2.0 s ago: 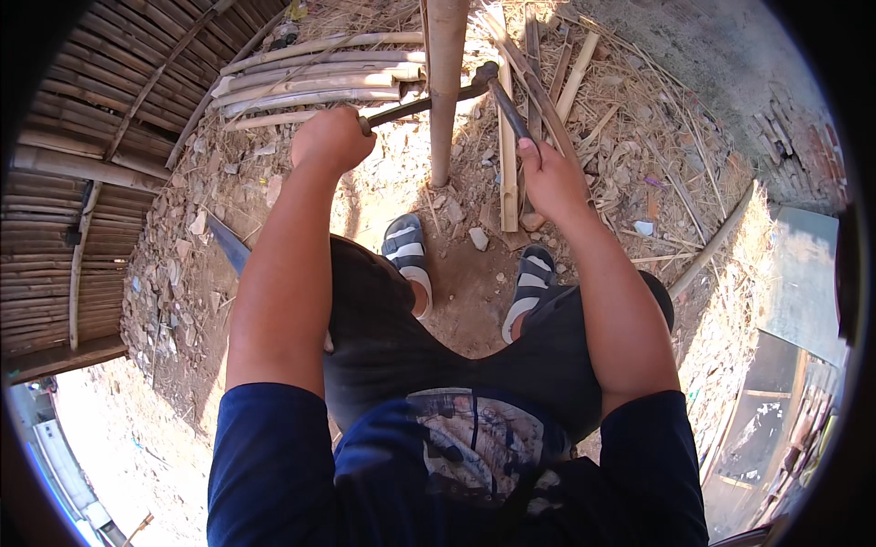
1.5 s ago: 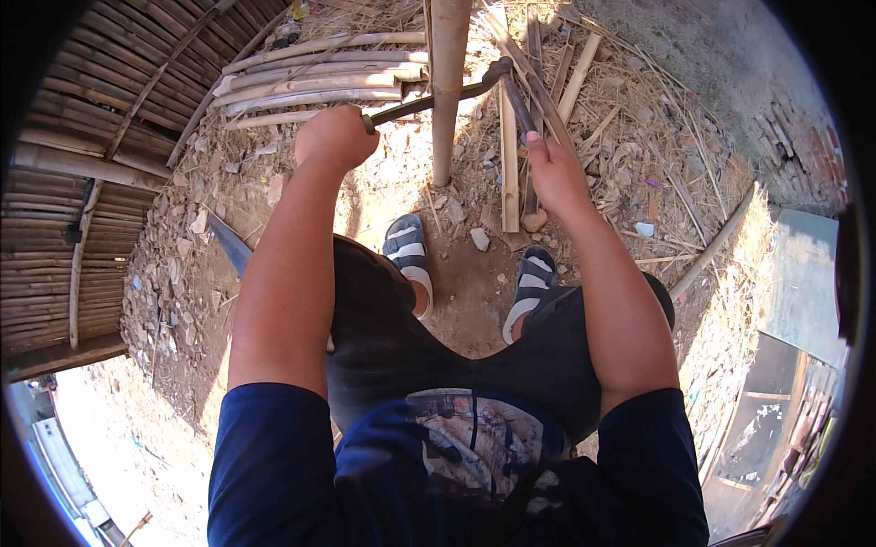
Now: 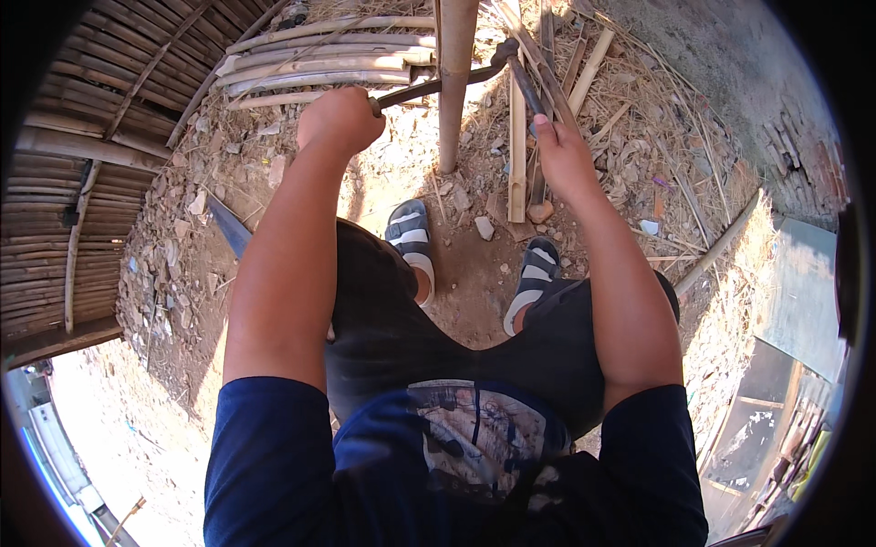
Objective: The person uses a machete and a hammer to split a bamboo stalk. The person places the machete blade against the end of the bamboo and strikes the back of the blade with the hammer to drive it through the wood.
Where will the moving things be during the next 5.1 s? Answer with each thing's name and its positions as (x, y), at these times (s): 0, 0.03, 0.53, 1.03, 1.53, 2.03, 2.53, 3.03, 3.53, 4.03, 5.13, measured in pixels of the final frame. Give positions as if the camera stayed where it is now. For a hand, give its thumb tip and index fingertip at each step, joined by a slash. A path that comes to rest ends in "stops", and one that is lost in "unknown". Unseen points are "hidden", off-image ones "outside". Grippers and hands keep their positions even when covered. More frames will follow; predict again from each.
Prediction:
dark-bladed machete: (420, 90) (421, 88) (424, 89) (424, 89) (422, 89) (421, 91) (419, 91) (432, 92) (441, 88) (434, 88) (432, 95)
hammer: (524, 83) (531, 74) (531, 64) (533, 62) (537, 58) (530, 64) (526, 62) (537, 60) (600, 53) (572, 59) (522, 98)
long round bamboo stalk: (454, 68) (455, 66) (459, 67) (459, 70) (456, 71) (456, 71) (454, 73) (465, 70) stops
right hand: (540, 113)/(546, 138) (547, 107)/(547, 134) (548, 101)/(547, 131) (550, 98)/(548, 132) (551, 96)/(547, 125) (547, 100)/(544, 130) (545, 98)/(543, 127) (551, 96)/(547, 125) (586, 89)/(581, 117) (561, 99)/(556, 121) (538, 120)/(540, 142)

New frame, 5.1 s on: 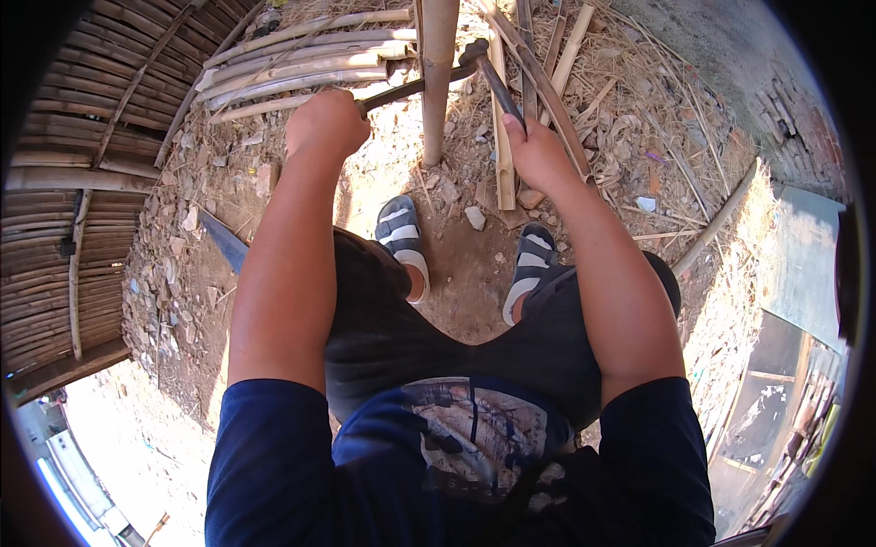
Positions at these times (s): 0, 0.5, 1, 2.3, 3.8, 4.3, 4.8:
hammer: (495, 85) (498, 81) (502, 68) (491, 60) (491, 75) (486, 78) (485, 88)
long round bamboo stalk: (437, 66) (435, 67) (434, 68) (418, 64) (436, 66) stops
left hand: (362, 122)/(344, 116) (356, 119)/(341, 114) (352, 118)/(339, 116) (342, 126)/(332, 119) (368, 133)/(350, 127) stops
right hand: (513, 106)/(520, 128) (522, 103)/(526, 122) (513, 104)/(519, 126) (509, 93)/(512, 119) (513, 100)/(517, 120) (506, 104)/(513, 131) (498, 117)/(510, 139)

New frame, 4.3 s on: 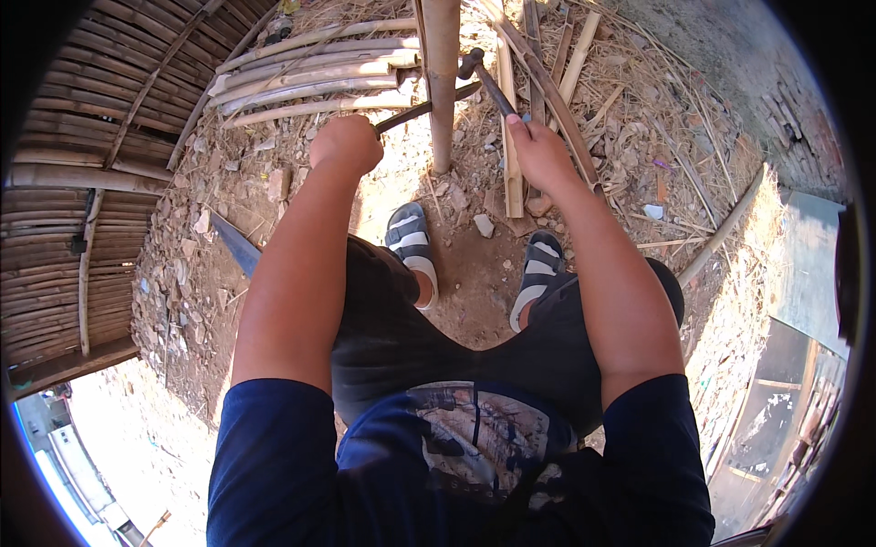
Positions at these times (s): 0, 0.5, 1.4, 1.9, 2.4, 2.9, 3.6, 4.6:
hammer: (493, 88) (492, 97) (505, 79) (531, 58) (555, 43) (549, 40) (533, 65) (550, 43)
right hand: (512, 113)/(519, 140) (505, 126)/(517, 147) (515, 116)/(520, 136) (521, 107)/(524, 127) (540, 84)/(530, 102) (540, 80)/(529, 101) (527, 110)/(526, 125) (539, 76)/(528, 100)

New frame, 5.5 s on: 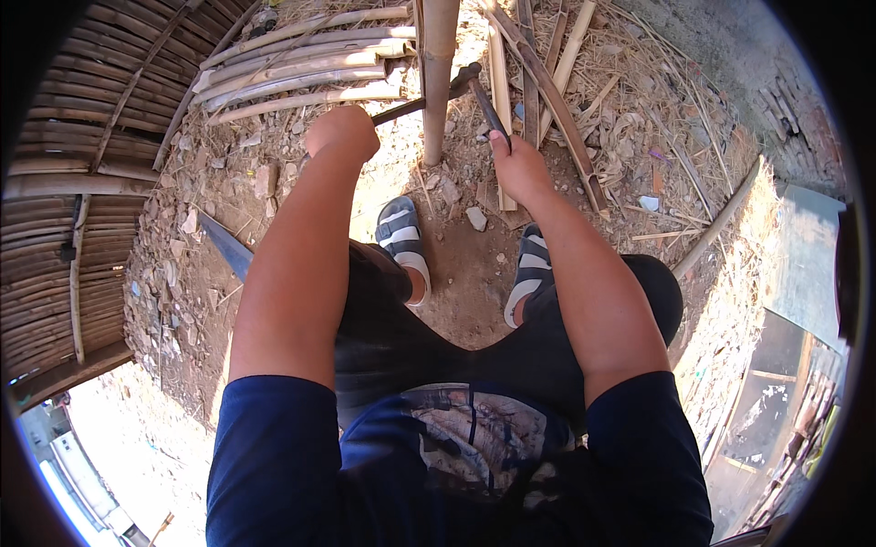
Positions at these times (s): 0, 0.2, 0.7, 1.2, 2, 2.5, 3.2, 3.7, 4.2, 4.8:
dark-bladed machete: (408, 108) (400, 110) (403, 109) (405, 106) (404, 105) (428, 110) (411, 109) (409, 114) (408, 116) (402, 117)
hammer: (485, 104) (502, 42) (483, 120) (502, 76) (492, 88) (564, 38) (522, 45) (521, 42) (500, 62) (508, 50)
long round bamboo stalk: (437, 67) (426, 71) (429, 68) (431, 76) (429, 78) (459, 81) (436, 76) (435, 73) (434, 74) (425, 72)
left hand: (359, 132)/(353, 130) (355, 135)/(348, 134) (357, 135)/(349, 133) (360, 135)/(351, 133) (359, 134)/(349, 131) (387, 142)/(375, 140) (379, 146)/(362, 144) (375, 148)/(359, 145) (373, 149)/(357, 146) (366, 149)/(353, 145)
right hand: (493, 127)/(503, 148) (512, 81)/(513, 110) (506, 133)/(515, 155) (508, 116)/(511, 134) (507, 115)/(511, 132) (558, 64)/(544, 88) (519, 85)/(520, 108) (522, 83)/(520, 105) (510, 95)/(514, 113) (514, 88)/(513, 108)

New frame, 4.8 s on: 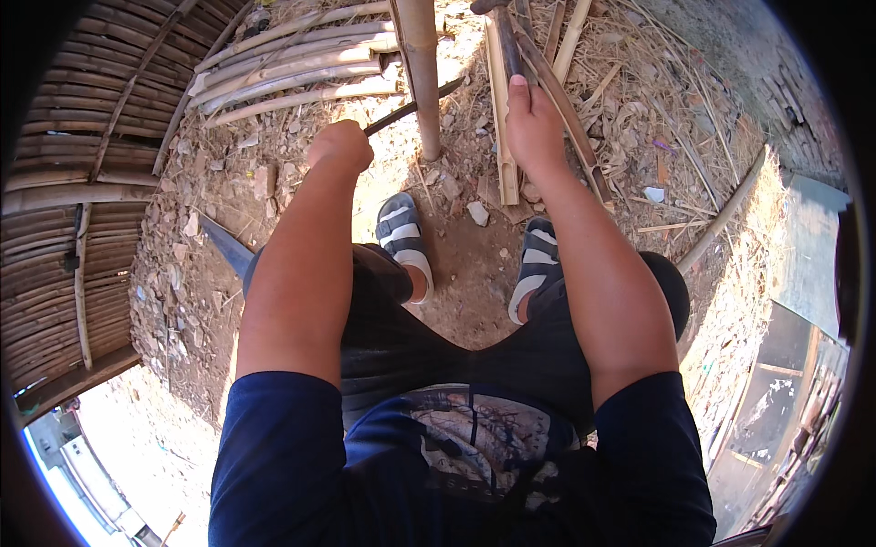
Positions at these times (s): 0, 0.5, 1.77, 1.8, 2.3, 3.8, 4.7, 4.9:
hammer: (508, 41) (494, 54) (528, 36) (526, 42) (526, 33) (477, 130) (511, 38) (476, 111)
right hand: (515, 80)/(515, 101) (506, 92)/(509, 115) (518, 76)/(514, 95) (511, 90)/(511, 109) (515, 75)/(510, 92) (485, 149)/(493, 170) (507, 76)/(505, 96) (486, 130)/(494, 143)

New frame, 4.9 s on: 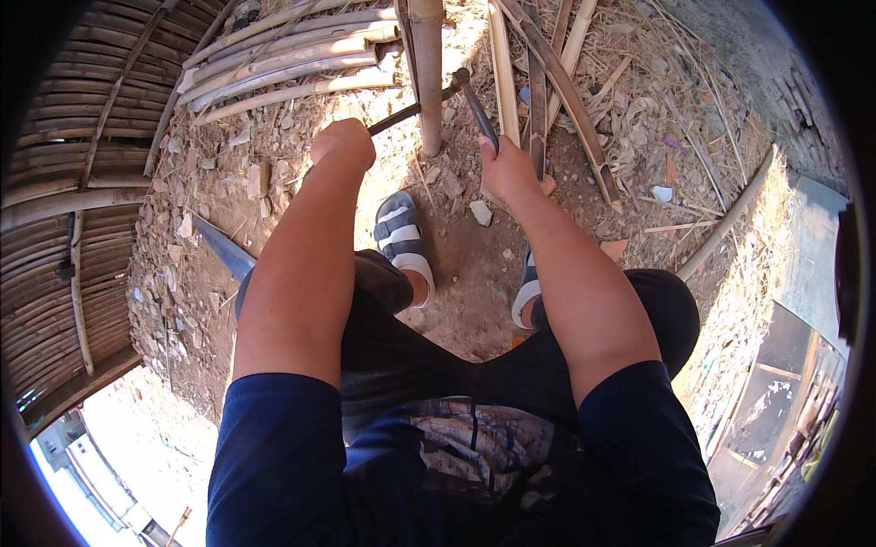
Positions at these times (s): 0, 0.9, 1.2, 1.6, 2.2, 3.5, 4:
hammer: (476, 108) (485, 57) (464, 108) (504, 42) (501, 43) (501, 72) (519, 52)
long round bamboo stalk: (428, 64) (411, 70) (418, 69) (417, 72) (419, 76) stops
right hand: (488, 129)/(496, 141) (495, 92)/(492, 115) (478, 123)/(487, 139) (502, 83)/(496, 103) (500, 80)/(494, 102) (487, 119)/(489, 136) (502, 95)/(494, 113)

